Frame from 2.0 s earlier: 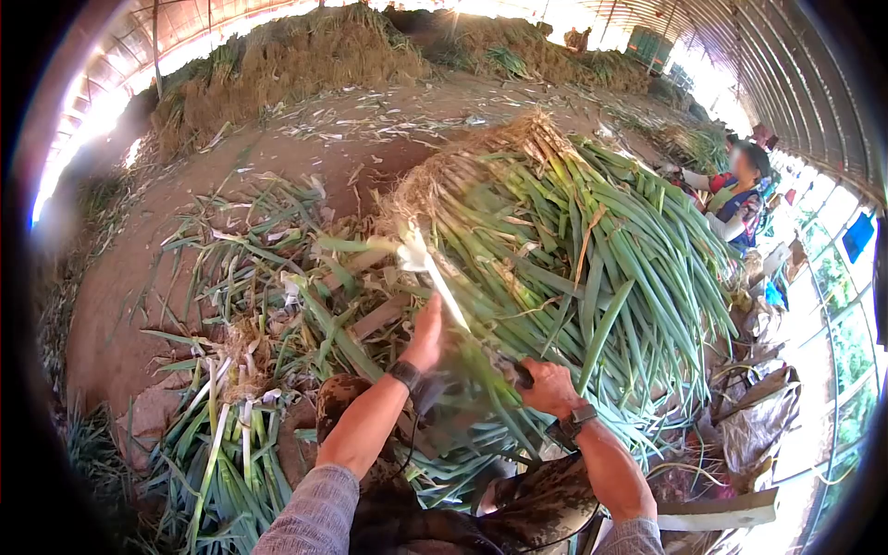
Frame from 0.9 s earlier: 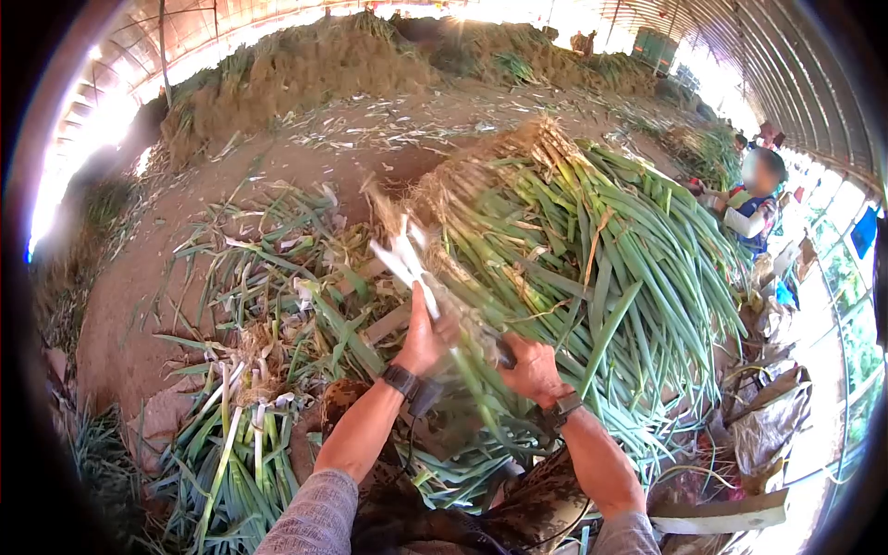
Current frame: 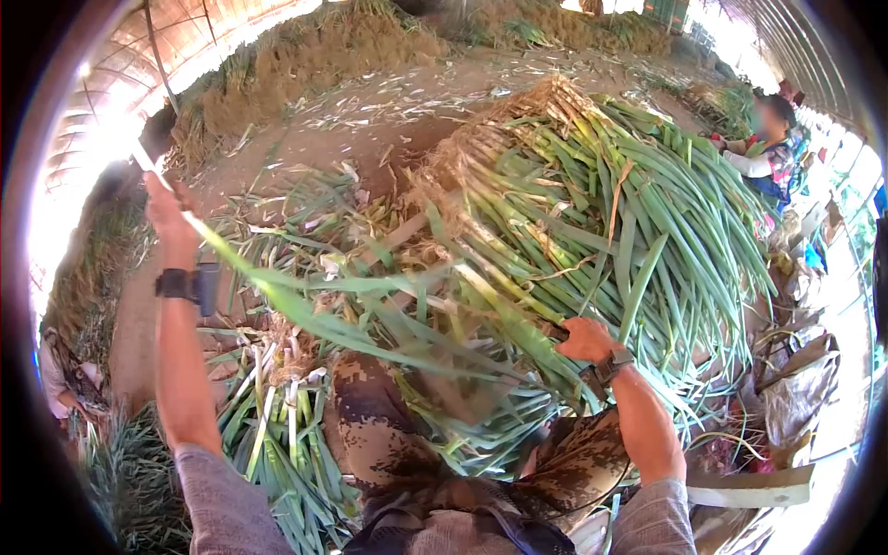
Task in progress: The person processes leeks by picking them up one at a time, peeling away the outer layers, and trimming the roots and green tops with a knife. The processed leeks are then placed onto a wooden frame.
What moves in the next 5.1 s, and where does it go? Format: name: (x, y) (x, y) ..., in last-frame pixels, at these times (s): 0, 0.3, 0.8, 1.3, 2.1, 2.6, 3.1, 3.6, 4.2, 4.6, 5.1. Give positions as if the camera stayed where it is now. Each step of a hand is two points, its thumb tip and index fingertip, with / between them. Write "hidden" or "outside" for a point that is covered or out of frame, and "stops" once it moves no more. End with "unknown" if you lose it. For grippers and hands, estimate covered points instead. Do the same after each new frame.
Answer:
black-handled knife: (548, 329) (532, 319) (497, 294) (573, 348) (566, 340) (560, 340) (558, 323) (532, 302) (524, 307) (513, 306) (520, 339)
leek with long green leaves: (261, 280) (146, 370) hidden hidden hidden hidden hidden hidden hidden hidden hidden
thick leek with bushy roots: (506, 314) (506, 314) (506, 314) (512, 318) (527, 327) (523, 328) (521, 316) (512, 316) (476, 323) (470, 328) (511, 364)
left hand: (149, 169)/(174, 178) (131, 214)/(131, 227) (405, 274)/(413, 282) (479, 296)/(474, 294) (485, 293)/(482, 296) (493, 299)/(492, 301) (467, 256)/(480, 255) (460, 251)/(477, 245) (428, 250)/(446, 258) (423, 249)/(438, 256) (462, 307)/(486, 312)
right hand: (557, 343)/(566, 330) (542, 332)/(553, 324) (494, 310)/(509, 300) (579, 362)/(589, 347) (575, 358)/(579, 348) (571, 356)/(572, 348) (564, 332)/(565, 320) (534, 313)/(539, 297) (527, 318)/(530, 306) (513, 314)/(519, 296) (518, 349)/(527, 338)

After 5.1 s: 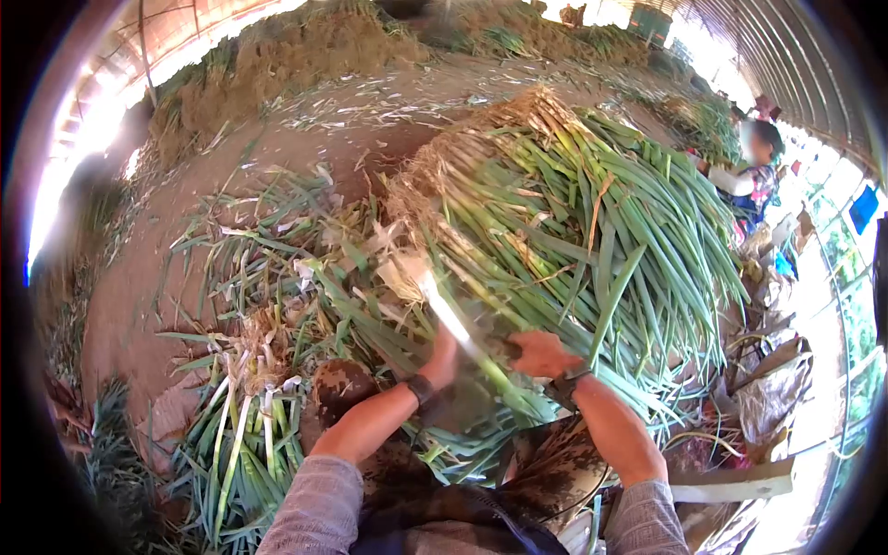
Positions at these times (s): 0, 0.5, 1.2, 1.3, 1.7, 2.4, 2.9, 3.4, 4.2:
black-handled knife: (504, 347) (488, 347) (504, 361) (508, 362) (519, 343) (512, 334) (499, 323) (515, 323) (533, 322)
thick leek with bushy roots: (493, 372) (505, 393) (327, 296) (222, 256) (116, 368) hidden hidden hidden hidden
leek with long stringy roots: hidden hidden (444, 298) (444, 298) (444, 298) (444, 298) (440, 299) (444, 301) (387, 228)
left hand: (444, 316)/(466, 320) (473, 378)/(475, 368) (238, 209)/(253, 217) (133, 168)/(149, 175) (106, 265)/(94, 246) (500, 309)/(500, 318) (423, 253)/(407, 253) (438, 257)/(426, 256) (376, 167)/(377, 175)
right hand: (503, 357)/(511, 346) (490, 361)/(498, 353) (515, 374)/(514, 356) (517, 378)/(518, 359) (521, 360)/(531, 345) (521, 346)/(523, 324) (503, 335)/(509, 326) (522, 339)/(527, 325) (534, 337)/(542, 319)

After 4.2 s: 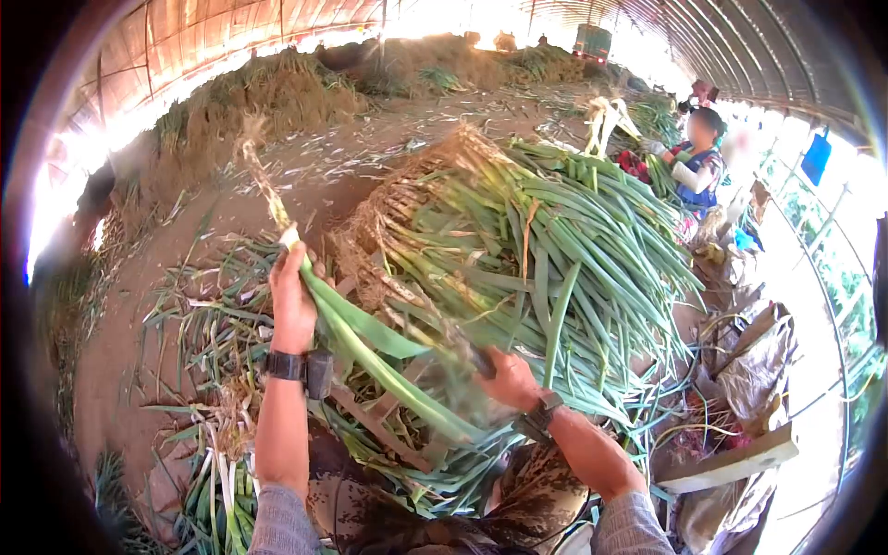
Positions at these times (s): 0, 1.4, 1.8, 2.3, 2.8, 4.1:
black-handled knife: (475, 358) (447, 370) (449, 363) (439, 352) (434, 344) (429, 377)
leek with long stringy roots: (319, 294) (382, 354) (388, 361) (381, 359) (391, 361) (360, 371)
left hand: (299, 242)/(303, 248) (358, 304)/(368, 306) (360, 297)/(373, 306) (349, 296)/(373, 311) (363, 308)/(379, 316) (315, 306)/(343, 319)
right hand: (477, 372)/(483, 353) (453, 380)/(455, 363) (452, 372)/(455, 353) (441, 362)/(442, 340) (433, 355)/(439, 332) (447, 389)/(444, 374)

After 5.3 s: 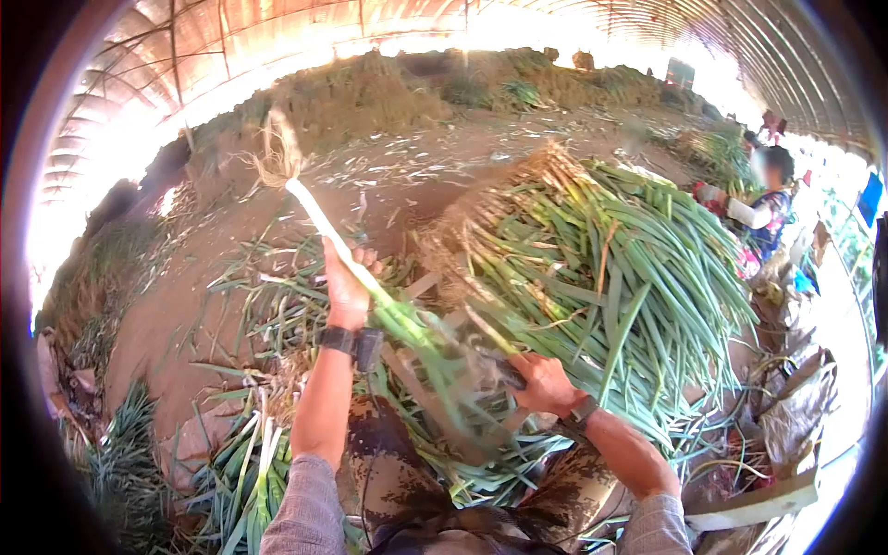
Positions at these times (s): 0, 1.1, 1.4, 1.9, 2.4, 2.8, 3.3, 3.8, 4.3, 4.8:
black-handled knife: (502, 370) (545, 359) (557, 374) (576, 389) (575, 387) (538, 371) (522, 356) (518, 350) (507, 365) (509, 384)
slender leek with tufted roots: (508, 350) (508, 350) (508, 350) (530, 360) (529, 361) (495, 364) (498, 349) (509, 371) (499, 370) (369, 290)
left hand: (321, 233)/(348, 245) (345, 335)/(342, 346) (469, 311)/(467, 319) (485, 327)/(487, 330) (476, 315)/(477, 316) (446, 302)/(461, 304) (469, 321)/(476, 321) (465, 331)/(481, 336) (433, 312)/(457, 324) (273, 228)/(281, 231)
right hand: (517, 382)/(511, 360) (550, 372)/(557, 361) (564, 386)/(567, 372) (577, 404)/(581, 386) (574, 400)/(580, 385) (543, 381)/(544, 368) (527, 370)/(525, 352) (520, 363)/(524, 347) (520, 377)/(512, 363) (523, 395)/(517, 379)

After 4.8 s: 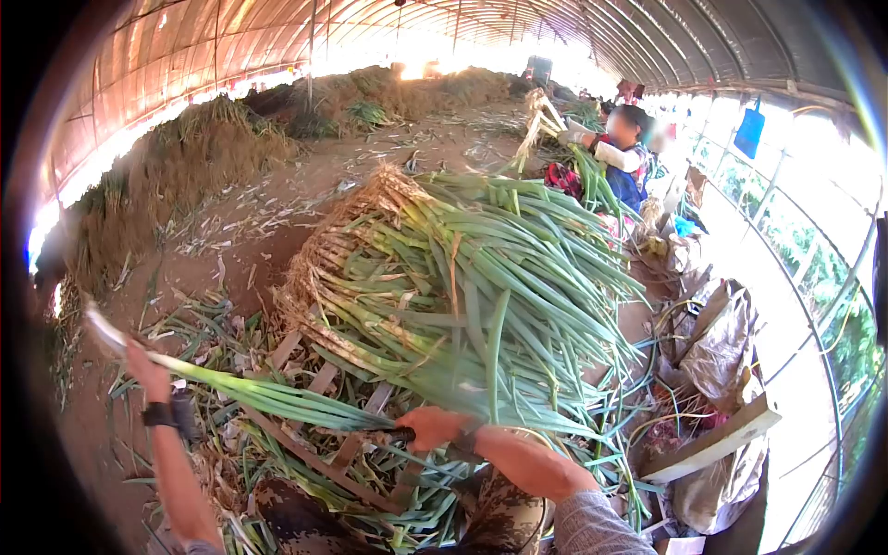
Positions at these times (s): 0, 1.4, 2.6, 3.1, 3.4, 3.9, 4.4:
black-handled knife: (391, 434) (442, 397) (434, 417) (433, 426) (431, 424) (413, 414) (394, 417)
slim leek with forked leaves: hidden (393, 373) (370, 419) (365, 416) (369, 417) (386, 417) (400, 432)
left hand: (130, 332)/(137, 334) (360, 363)/(364, 366) (337, 401)/(342, 399) (332, 397)/(337, 396) (337, 398)/(350, 397) (366, 408)/(371, 405) (388, 427)/(394, 422)
right hand: (409, 441)/(398, 426) (444, 409)/(452, 399) (443, 432)/(442, 417) (442, 434)/(439, 422) (441, 433)/(438, 419) (422, 424)/(420, 409) (402, 426)/(402, 413)

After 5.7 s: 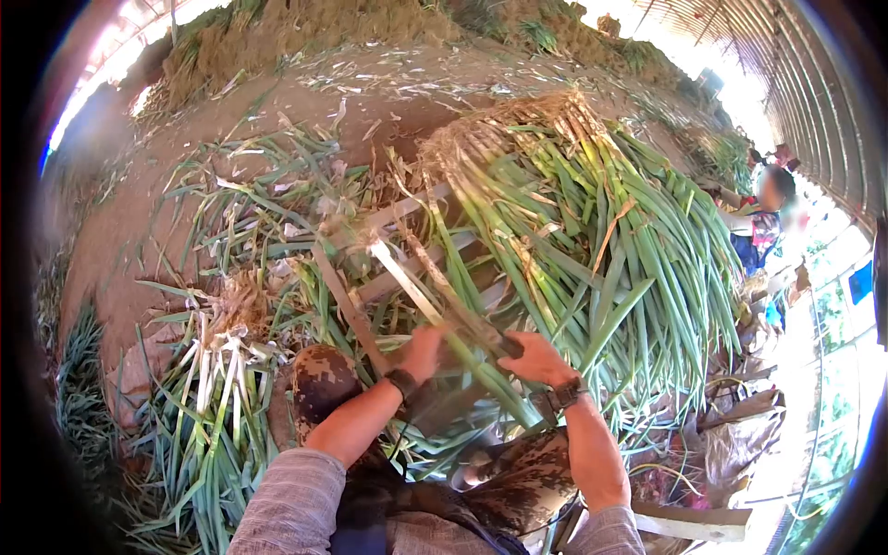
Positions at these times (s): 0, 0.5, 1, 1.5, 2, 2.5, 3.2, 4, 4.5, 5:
black-handled knife: (502, 341) (511, 373) (494, 351) (478, 324) (487, 344) (499, 320) (483, 314) (490, 342) (511, 333) (533, 366)
slim leek with forked leaves: (469, 358) (433, 317) (440, 310) (436, 319) (426, 331) (446, 346) (432, 345) (115, 227) (145, 428) hidden
left hand: (447, 324)/(449, 323) (382, 244)/(402, 255) (397, 260)/(419, 261) (411, 272)/(434, 277) (400, 273)/(410, 279) (440, 283)/(447, 310) (424, 283)/(434, 306) (104, 90)/(124, 65) (237, 379)/(237, 367) (426, 353)/(430, 357)
right hand: (502, 359)/(505, 340) (515, 384)/(514, 363) (501, 363)/(503, 354) (483, 340)/(487, 323) (496, 361)/(499, 346) (495, 335)/(503, 312) (485, 329)/(492, 305) (498, 359)/(502, 338) (511, 352)/(522, 330) (534, 386)/(537, 366)

